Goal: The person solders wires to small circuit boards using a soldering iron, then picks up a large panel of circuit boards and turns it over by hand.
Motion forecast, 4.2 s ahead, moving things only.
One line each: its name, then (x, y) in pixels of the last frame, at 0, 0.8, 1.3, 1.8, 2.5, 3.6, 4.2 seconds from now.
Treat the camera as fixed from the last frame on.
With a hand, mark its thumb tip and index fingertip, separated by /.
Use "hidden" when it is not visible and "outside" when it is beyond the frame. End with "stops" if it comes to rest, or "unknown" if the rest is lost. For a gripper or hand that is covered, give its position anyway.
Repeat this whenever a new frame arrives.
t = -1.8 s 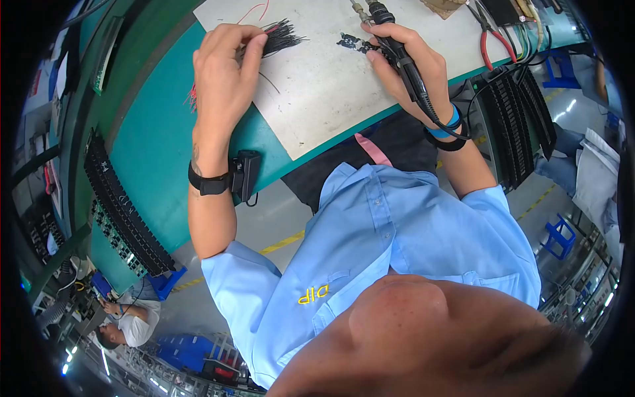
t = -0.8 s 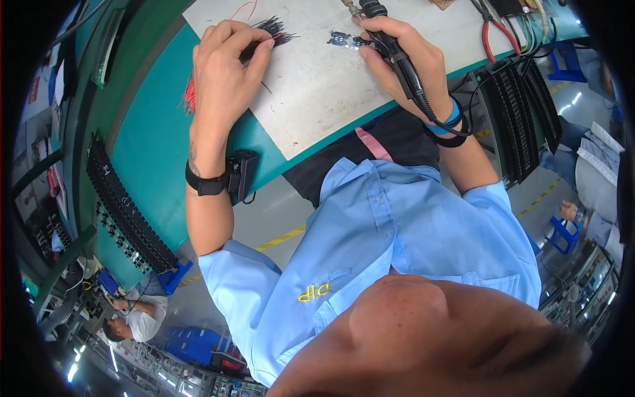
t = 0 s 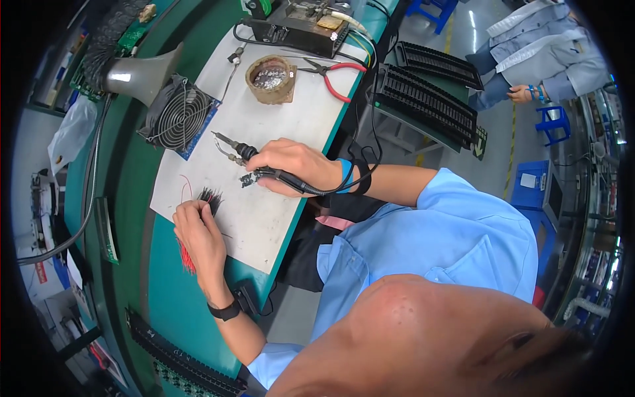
black soldering iron with solder feeder: (264, 166) (269, 162) (264, 159) (244, 185) (237, 200) (267, 167) (269, 164)
small black circuit board strip: (252, 178) (252, 180) (250, 183) (232, 193) hidden (249, 182) (246, 186)
short red wire: hidden hidden (216, 195) (229, 203) hidden (227, 212) (230, 213)
left hand: (206, 207)/(204, 207) (208, 209)/(206, 208) (215, 208)/(211, 204) (228, 212)/(224, 212) (229, 218)/(228, 218) stops
right hand: (267, 183)/(253, 169) (268, 181)/(255, 167) (259, 179)/(245, 159) (237, 201)/(222, 186) (238, 218)/(225, 205) (265, 182)/(245, 171) (258, 177)/(244, 167)

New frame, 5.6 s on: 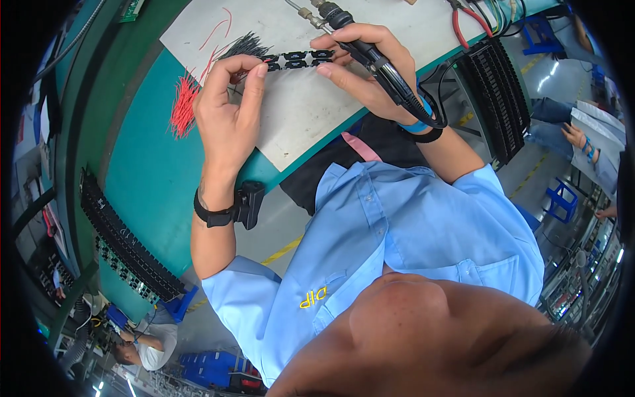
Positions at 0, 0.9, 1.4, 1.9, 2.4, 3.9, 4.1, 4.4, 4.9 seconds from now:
black soldering iron with solder feeder: (361, 48) (362, 48) (375, 42) (373, 42) (375, 44) hidden (377, 49) stops
small black circuit board strip: (296, 61) (299, 61) (305, 50) (309, 53) (310, 53) hidden (309, 56) stops
left hand: (263, 68)/(255, 64) (262, 66)/(257, 62) (257, 75)/(254, 74) (259, 78)/(260, 76) (258, 78)/(258, 78) (261, 80)/(258, 80) (261, 79)/(258, 79) stops
right hand: (324, 67)/(333, 34) (325, 67)/(337, 35) (335, 62)/(350, 26) stops

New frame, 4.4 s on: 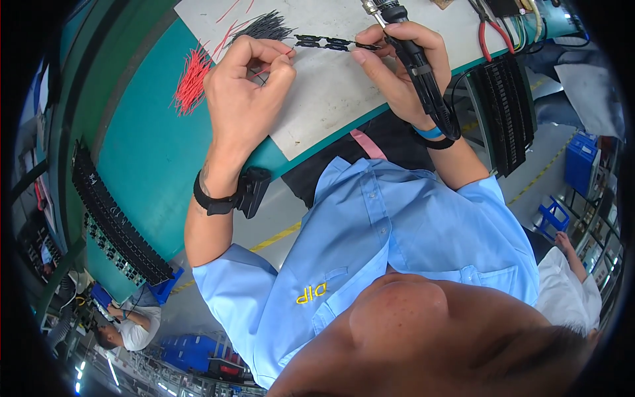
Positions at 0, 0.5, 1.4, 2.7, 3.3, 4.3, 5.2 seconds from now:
black soldering iron with solder feeder: (406, 47) (404, 50) (398, 57) (397, 58) (398, 57) (401, 56) (397, 61)
short red wire: (288, 53) (285, 52) (276, 60) stops
right hand: (358, 57)/(385, 26) (353, 58)/(381, 30) (349, 68)/(377, 38) (345, 70)/(374, 41) (347, 69)/(375, 39) (352, 68)/(380, 36) (347, 71)/(373, 46)

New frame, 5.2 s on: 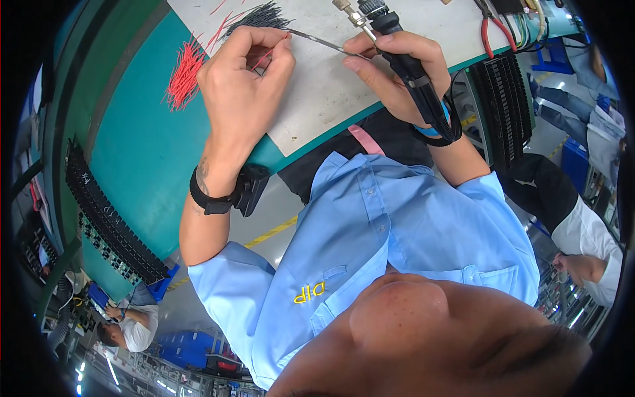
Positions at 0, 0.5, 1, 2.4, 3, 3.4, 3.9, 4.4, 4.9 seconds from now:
black soldering iron with solder feeder: (399, 56) (389, 56) (408, 44) (397, 51) (398, 51) (475, 47) (401, 84) stops
small black circuit board strip: (325, 43) (322, 42) (334, 33) (324, 37) (320, 53) (324, 60) (325, 65) stops
short red wire: (270, 51) (269, 46) (285, 38) (280, 43) hidden hidden hidden hidden hidden
left hand: (284, 44)/(276, 42) (287, 43)/(284, 35) (294, 43)/(290, 31) (286, 40)/(287, 31) (274, 36)/(279, 33) (289, 41)/(284, 30) (294, 47)/(288, 36) stops
right hand: (346, 65)/(375, 39) (346, 65)/(371, 42) (358, 54)/(387, 27) (354, 61)/(379, 34) (373, 63)/(387, 39) (467, 52)/(470, 19) (395, 110)/(393, 83) stops

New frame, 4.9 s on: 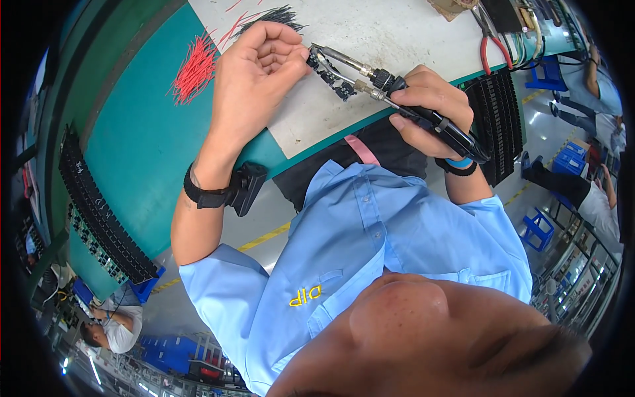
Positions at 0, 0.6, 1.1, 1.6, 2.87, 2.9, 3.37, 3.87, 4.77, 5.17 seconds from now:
black soldering iron with solder feeder: (402, 93) (411, 77) (377, 64) (393, 54) (390, 50) (391, 50) (390, 51) (399, 50) (408, 42) (410, 44)
small black circuit board strip: (330, 73) (331, 73) (335, 52) (354, 44) (352, 43) (352, 43) (352, 43) (357, 31) stops
short red wire: hidden hidden (300, 52) (309, 46) (306, 44) (307, 44) (307, 45) (328, 15) (340, 1) (340, 1)
left hand: (305, 53)/(299, 42) (304, 53)/(298, 42) (302, 51)/(296, 34) (240, 17)/(234, 5) (278, 32)/(276, 23) (278, 32)/(275, 23) (278, 32)/(274, 26) (277, 31)/(276, 25) (318, 46)/(315, 40) (319, 45)/(316, 41)
right hand: (396, 118)/(394, 94) (392, 102)/(398, 75) (351, 70)/(362, 47) (360, 60)/(373, 35) (357, 58)/(370, 31) (357, 58)/(370, 31) (358, 60)/(371, 33) (367, 53)/(379, 29) (376, 38)/(384, 14) (381, 53)/(394, 22)

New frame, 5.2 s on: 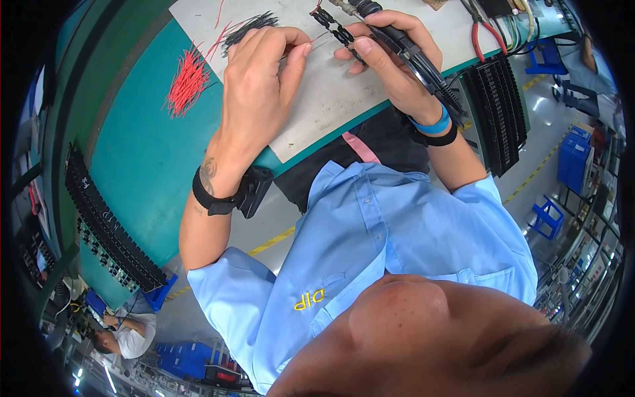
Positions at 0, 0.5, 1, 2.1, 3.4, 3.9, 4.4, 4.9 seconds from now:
black soldering iron with solder feeder: (395, 39) (387, 40) (385, 40) (380, 44) (425, 80) (408, 95) stops
small black circuit board strip: (340, 35) (335, 35) (333, 36) (322, 39) (321, 61) (321, 62) (322, 62) hidden
short red wire: (319, 3) (312, 4) (308, 4) (283, 28) (279, 49) (279, 50) (279, 51) hidden
short black wire: (315, 39) (314, 39) (316, 40) (297, 44) (288, 55) (287, 56) (288, 57) hidden
left hand: (306, 49)/(302, 45) (304, 49)/(298, 43) (308, 49)/(304, 45) (310, 44)/(293, 30) (309, 51)/(300, 29) stops
right hand: (366, 51)/(376, 18) (358, 51)/(362, 21) (355, 53)/(357, 21) (339, 65)/(350, 27) (422, 106)/(431, 74) (401, 121)/(401, 97) stops

